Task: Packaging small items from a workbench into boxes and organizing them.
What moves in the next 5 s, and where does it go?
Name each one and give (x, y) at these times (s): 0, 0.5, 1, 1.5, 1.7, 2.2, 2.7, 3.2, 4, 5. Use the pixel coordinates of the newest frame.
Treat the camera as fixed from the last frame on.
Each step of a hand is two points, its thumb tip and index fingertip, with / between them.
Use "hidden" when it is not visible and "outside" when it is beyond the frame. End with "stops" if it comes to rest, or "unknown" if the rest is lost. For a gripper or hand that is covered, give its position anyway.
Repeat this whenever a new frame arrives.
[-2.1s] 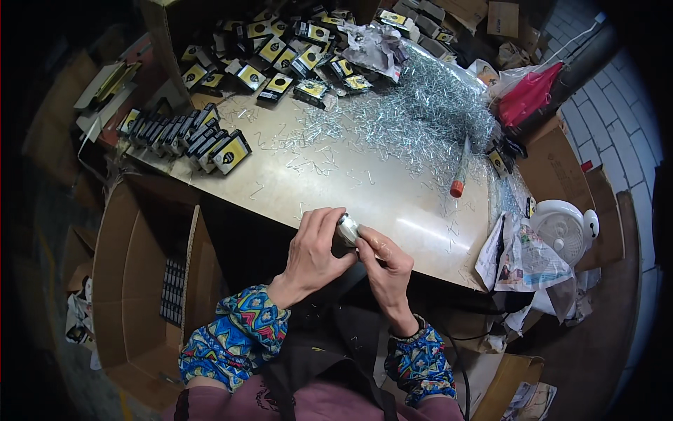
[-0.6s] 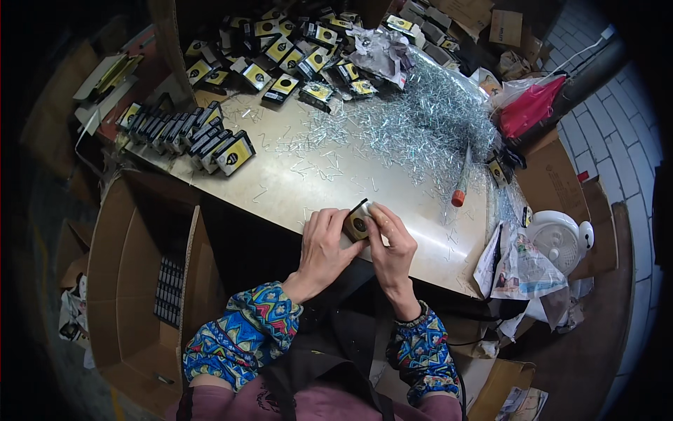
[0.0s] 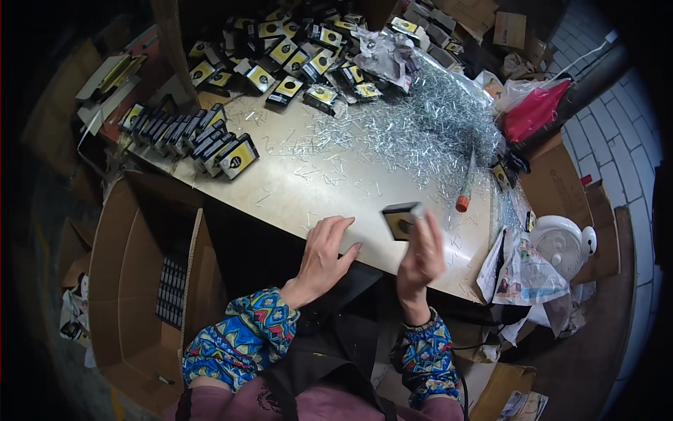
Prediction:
small black and yellow box: (402, 221) (348, 218) (246, 165) stops
small black and yellow box: (321, 98) (321, 98) (321, 98) (318, 101) (312, 107) (327, 141) (317, 113) (277, 241) (310, 323) (299, 306)
left hand: (356, 245)/(349, 218) (334, 199)/(349, 215) (287, 125)/(295, 110) (298, 109)/(299, 103) (298, 107)/(297, 101) (319, 154)/(314, 123) (323, 132)/(304, 102) (257, 211)/(281, 216) (314, 313)/(312, 303) (315, 313)/(300, 285)
right hand: (412, 231)/(417, 213) (346, 244)/(340, 234) (327, 164)/(330, 148) (395, 200)/(406, 181) (407, 200)/(421, 184) (380, 198)/(389, 177) (379, 206)/(389, 185) (327, 191)/(326, 165) (323, 284)/(323, 254) (338, 304)/(332, 288)

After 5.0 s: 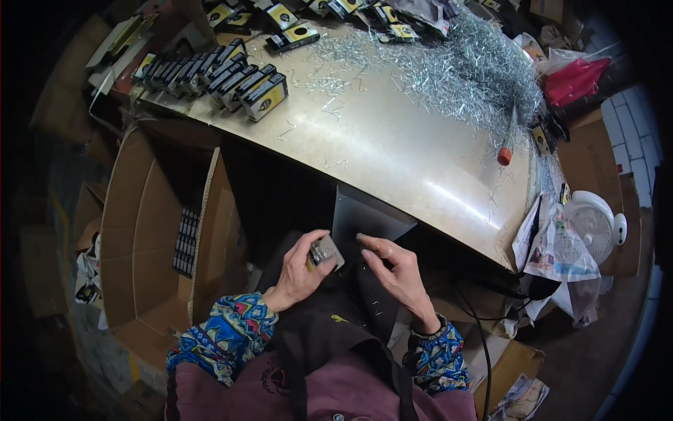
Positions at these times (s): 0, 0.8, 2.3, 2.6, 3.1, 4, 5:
small black and yellow box: (321, 256) (357, 218) (364, 217) (434, 172) (308, 107) (282, 100) (282, 100)
small black and yellow box: (293, 38) (293, 38) (293, 38) (293, 38) (293, 38) (339, 24) (361, 128)
left hand: (339, 264)/(324, 233) (363, 236)/(351, 194) (369, 225)/(362, 193) (372, 215)/(365, 183) (316, 121)/(308, 94) (338, 51)/(333, 2) (365, 146)/(352, 109)
right hand: (364, 256)/(359, 237) (371, 227)/(372, 208) (373, 227)/(374, 214) (435, 188)/(440, 167) (397, 141)/(403, 119) (417, 90)/(440, 77) (447, 86)/(471, 73)

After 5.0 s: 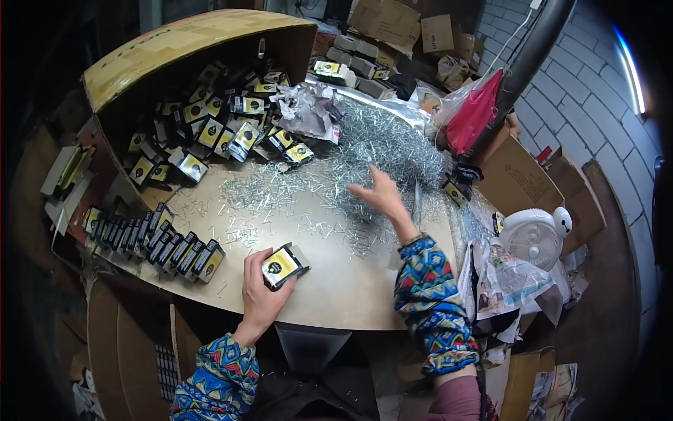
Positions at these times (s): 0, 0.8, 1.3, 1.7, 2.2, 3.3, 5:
small black and yellow box: (281, 267) (284, 268) (285, 272) (271, 343) (290, 382) (291, 383) (290, 346)
left hand: (290, 280)/(270, 251) (293, 281)/(274, 253) (295, 287)/(276, 262) (259, 320)/(271, 315) (291, 373)/(289, 363) (297, 394)/(282, 367) (310, 353)/(270, 319)
right hand: (352, 188)/(372, 165) (389, 162)/(414, 147) (353, 258)/(353, 239) (335, 257)/(338, 235) (319, 271)/(320, 244) (312, 390)/(298, 374) (313, 349)/(308, 336)

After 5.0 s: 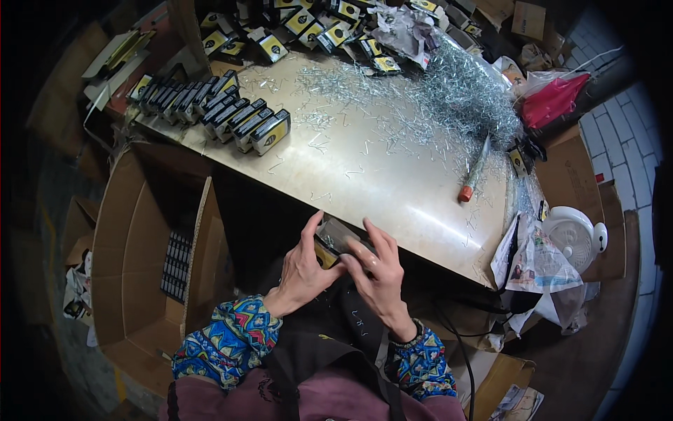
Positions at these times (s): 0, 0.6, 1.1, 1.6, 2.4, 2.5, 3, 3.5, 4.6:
small black and yellow box: (329, 247) (336, 249) (337, 247) (347, 159) (287, 133) stops
small black and yellow box: (271, 47) (271, 47) (271, 47) (271, 47) (282, 54) (274, 51) (293, 211) (312, 299) (308, 287)
left hand: (345, 263)/(316, 213) (344, 259)/(331, 227) (342, 253)/(332, 234) (343, 167)/(341, 143) (279, 37)/(281, 46) (273, 28)/(277, 42) (278, 179)/(294, 177) (319, 290)/(320, 279) (316, 305)/(307, 265)
right hand: (353, 256)/(355, 239) (343, 257)/(345, 242) (344, 255)/(343, 245) (391, 182)/(394, 167) (375, 159)/(378, 138) (376, 176)/(377, 154) (365, 179)/(369, 156) (334, 199)/(341, 174) (326, 293)/(327, 280)

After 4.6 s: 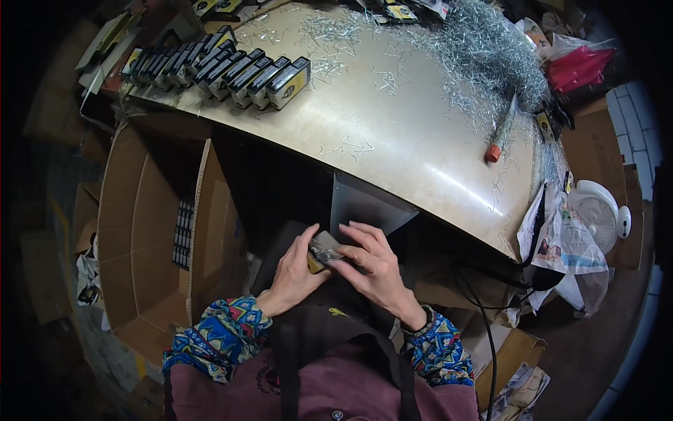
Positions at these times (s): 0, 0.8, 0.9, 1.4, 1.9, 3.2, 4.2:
small black and yellow box: (320, 254) (341, 226) (341, 228) (346, 217) (353, 215) (314, 81) (314, 81)
small black and yellow box: outside outside outside outside outside outside (367, 143)
left hand: (329, 272)/(319, 229) (353, 239)/(335, 200) (352, 239)/(339, 203) (356, 231)/(340, 190) (359, 225)/(346, 196) (326, 10)/outside (353, 168)/(357, 115)
right hand: (339, 261)/(340, 246) (350, 238)/(352, 215) (349, 235)/(349, 215) (356, 228)/(361, 207) (362, 220)/(364, 206) (356, 69)/(362, 56) (419, 156)/(431, 133)

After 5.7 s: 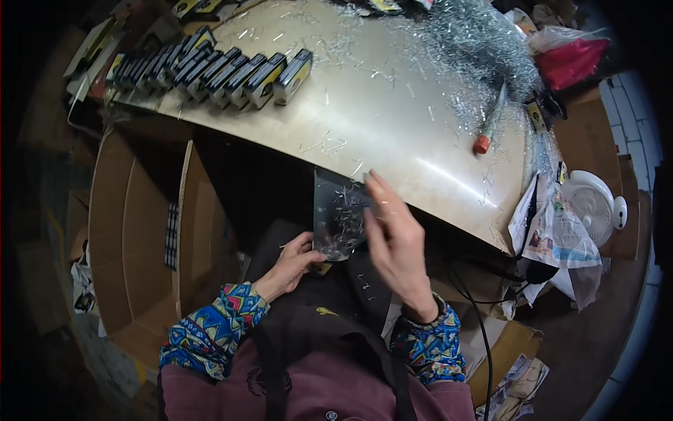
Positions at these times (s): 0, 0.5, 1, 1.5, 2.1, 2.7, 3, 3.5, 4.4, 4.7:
small black and yellow box: (321, 266) (319, 257) (296, 261) (345, 209) (353, 201) (360, 201) (360, 190) (359, 187) (349, 186) (347, 184)
left hand: (323, 256)/(325, 240) (327, 271)/(316, 242) (310, 270)/(298, 233) (345, 235)/(331, 183) (354, 222)/(345, 174) (352, 222)/(358, 168) (358, 218)/(342, 145) (357, 212)/(347, 158) (366, 212)/(338, 161) (364, 207)/(340, 157)
right hand: (371, 213)/(369, 180) (337, 265)/(325, 240) (348, 245)/(338, 227) (370, 205)/(370, 195) (376, 199)/(381, 180) (386, 184)/(384, 173) (387, 181)/(383, 170) (398, 171)/(400, 153) (358, 201)/(369, 155) (373, 192)/(372, 169)

